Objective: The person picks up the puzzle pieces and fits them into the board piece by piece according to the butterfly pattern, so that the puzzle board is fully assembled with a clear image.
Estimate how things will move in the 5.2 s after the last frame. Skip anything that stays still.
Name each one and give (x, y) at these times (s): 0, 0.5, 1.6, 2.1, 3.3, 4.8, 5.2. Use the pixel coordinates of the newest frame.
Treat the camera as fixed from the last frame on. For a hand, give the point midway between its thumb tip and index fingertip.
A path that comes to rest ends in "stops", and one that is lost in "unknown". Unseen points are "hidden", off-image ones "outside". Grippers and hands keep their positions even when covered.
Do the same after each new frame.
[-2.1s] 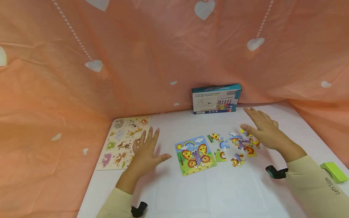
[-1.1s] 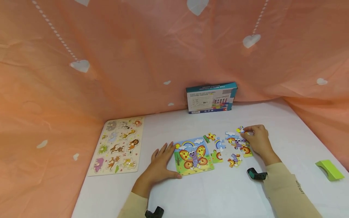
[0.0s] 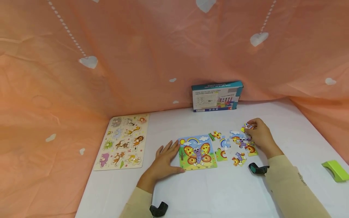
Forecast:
sun puzzle piece: (247, 127) (228, 129) (185, 143) stops
right hand: (244, 126) (224, 127) (194, 151) (184, 153) (213, 127) (223, 141) (225, 141)

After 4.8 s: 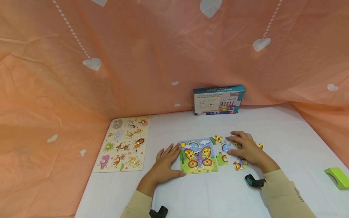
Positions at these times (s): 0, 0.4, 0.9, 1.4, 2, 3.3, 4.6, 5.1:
rainbow puzzle piece: (226, 147) (229, 146) (229, 145) (219, 139) (200, 146) (194, 146) stops
right hand: (224, 145) (226, 144) (229, 139) (223, 137) (206, 143) (196, 145) (233, 123) (248, 121)

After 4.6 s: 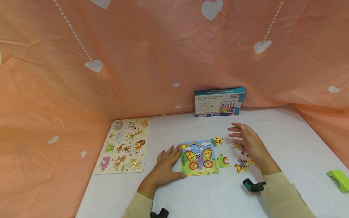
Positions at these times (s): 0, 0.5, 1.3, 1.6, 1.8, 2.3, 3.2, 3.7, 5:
cloud puzzle piece: (238, 142) (238, 142) (239, 139) (240, 136) (239, 135) (226, 139) (206, 145) stops
right hand: (234, 125) (249, 123) (235, 140) (239, 134) (238, 132) (227, 137) (207, 143) (206, 142) (222, 128)

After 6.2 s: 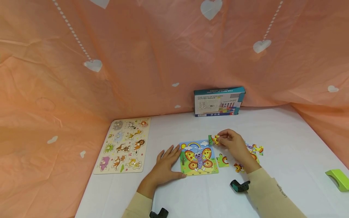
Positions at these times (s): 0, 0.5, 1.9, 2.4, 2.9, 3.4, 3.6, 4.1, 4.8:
tree and wing puzzle piece: (214, 140) (199, 150) (187, 157) stops
right hand: (216, 137) (202, 147) (190, 157) (188, 158) (186, 166) (188, 167) (188, 168) (192, 163) (228, 140)

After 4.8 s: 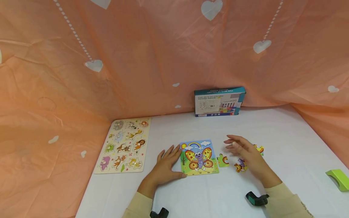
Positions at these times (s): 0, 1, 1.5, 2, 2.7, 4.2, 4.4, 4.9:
butterfly face puzzle piece: (244, 147) (244, 147) (243, 146) (244, 146) (243, 142) (199, 155) stops
right hand: (228, 140) (242, 139) (240, 148) (241, 147) (242, 141) (199, 154) stops

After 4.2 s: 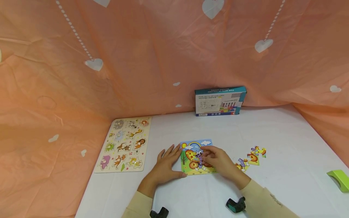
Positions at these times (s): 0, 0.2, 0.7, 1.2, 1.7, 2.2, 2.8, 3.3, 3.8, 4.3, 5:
yellow wing puzzle piece: (260, 151) (260, 151) (260, 151) (260, 151) (260, 151) (260, 151) (260, 150) (259, 150) (256, 147) (232, 154) (209, 152)
right hand: (200, 154) (197, 153) (200, 152) (210, 150) (235, 145) (265, 137) (255, 147) (255, 150) (254, 147) (232, 150) (209, 149)

